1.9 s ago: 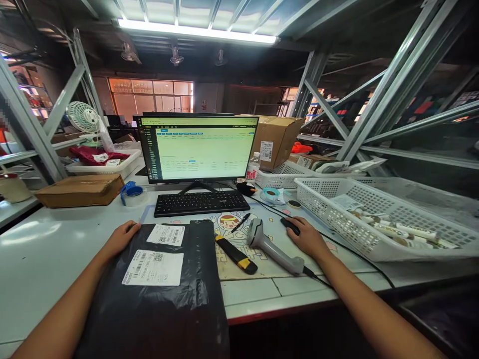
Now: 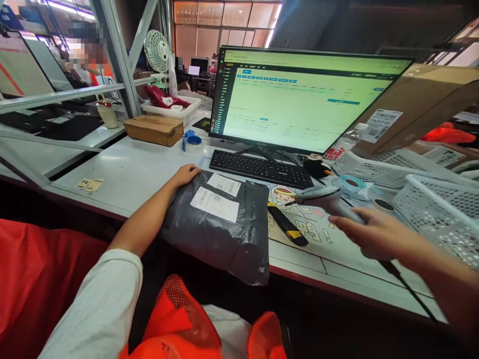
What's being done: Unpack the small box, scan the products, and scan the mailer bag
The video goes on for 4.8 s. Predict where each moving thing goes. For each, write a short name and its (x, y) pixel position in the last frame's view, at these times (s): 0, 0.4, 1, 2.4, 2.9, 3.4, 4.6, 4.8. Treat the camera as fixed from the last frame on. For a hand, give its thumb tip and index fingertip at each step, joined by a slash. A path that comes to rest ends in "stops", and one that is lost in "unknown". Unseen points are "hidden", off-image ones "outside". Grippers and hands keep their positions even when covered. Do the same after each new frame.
gray handheld barcode scanner: (337, 206) (267, 188) (331, 225) (338, 241) stops
black computer mouse: hidden (368, 232) (368, 232) (362, 224) stops
right hand: (323, 217)/(337, 226) (269, 205)/(268, 201) (327, 229)/(334, 221) (356, 225)/(360, 215) (358, 223)/(362, 214) (363, 224)/(366, 215) (359, 225)/(359, 215) (360, 225)/(360, 215)

